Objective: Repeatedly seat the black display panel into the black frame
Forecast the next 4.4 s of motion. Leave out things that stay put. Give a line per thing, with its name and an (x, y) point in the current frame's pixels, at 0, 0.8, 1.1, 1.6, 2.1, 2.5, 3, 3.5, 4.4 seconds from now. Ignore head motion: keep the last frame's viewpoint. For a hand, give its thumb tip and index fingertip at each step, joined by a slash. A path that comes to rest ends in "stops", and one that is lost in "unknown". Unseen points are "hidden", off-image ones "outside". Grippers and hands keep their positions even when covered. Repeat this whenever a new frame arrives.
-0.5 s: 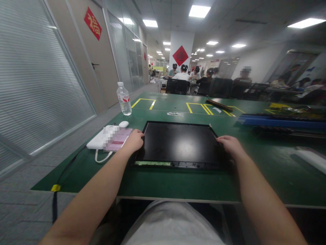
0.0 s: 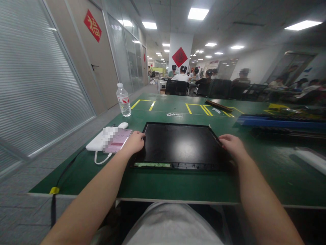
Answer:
left hand: (142, 140)/(146, 136) (145, 162)/(150, 141) (144, 162)/(150, 139) (144, 161)/(148, 143) (147, 154)/(149, 140) (143, 140)/(146, 135) (142, 141)/(148, 135) (144, 138)/(145, 129) (146, 138)/(147, 131)
right hand: (220, 141)/(218, 139) (212, 164)/(208, 142) (210, 150)/(210, 143) (211, 146)/(210, 144) (212, 145)/(210, 144) (217, 142)/(216, 140) (217, 145)/(215, 145) stops

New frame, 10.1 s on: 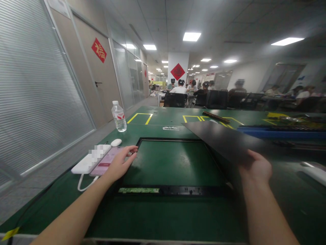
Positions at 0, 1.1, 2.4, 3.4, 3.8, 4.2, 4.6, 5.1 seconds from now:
black display panel: (232, 142) (171, 149) (168, 151) (170, 155) stops
left hand: (137, 153)/(137, 149) (132, 147)/(136, 140) (132, 147)/(134, 140) unknown
right hand: (246, 151)/(252, 149) (214, 152)/(211, 152) (216, 153)/(214, 149) (217, 154)/(215, 152) (217, 156)/(215, 153) stops

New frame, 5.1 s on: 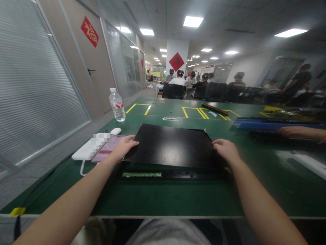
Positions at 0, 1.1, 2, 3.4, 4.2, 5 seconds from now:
left hand: (140, 143)/(140, 137) (140, 144)/(141, 137) (142, 145)/(141, 139) (140, 147)/(139, 145) stops

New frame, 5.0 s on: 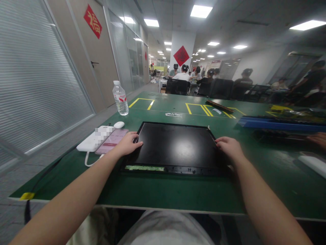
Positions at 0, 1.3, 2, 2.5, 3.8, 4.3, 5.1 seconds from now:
left hand: (143, 143)/(141, 139) (142, 161)/(150, 143) (141, 164)/(150, 145) (142, 143)/(147, 138) (137, 141)/(145, 138) (136, 139)/(140, 137) (139, 138)/(143, 131)
right hand: (218, 144)/(215, 142) (210, 148)/(204, 142) (210, 148)/(204, 143) (210, 148)/(204, 143) (217, 149)/(205, 143) (220, 148)/(214, 142) (219, 150)/(214, 143)

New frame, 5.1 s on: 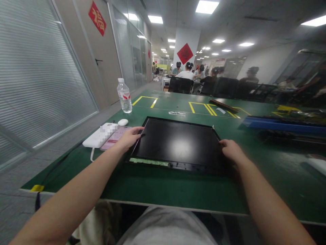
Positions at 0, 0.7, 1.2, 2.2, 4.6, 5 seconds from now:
black display panel: (179, 141) (179, 140) (178, 140) (177, 141) (237, 131) (239, 131)
left hand: (143, 136)/(146, 129) (141, 134)/(144, 126) (143, 134)/(143, 126) (147, 136)/(145, 127) (151, 146)/(151, 138) (151, 146)/(150, 138)
right hand: (222, 149)/(217, 143) (224, 150)/(218, 143) (224, 150)/(218, 143) (222, 149)/(216, 143) (259, 137)/(266, 137) (251, 140)/(259, 140)

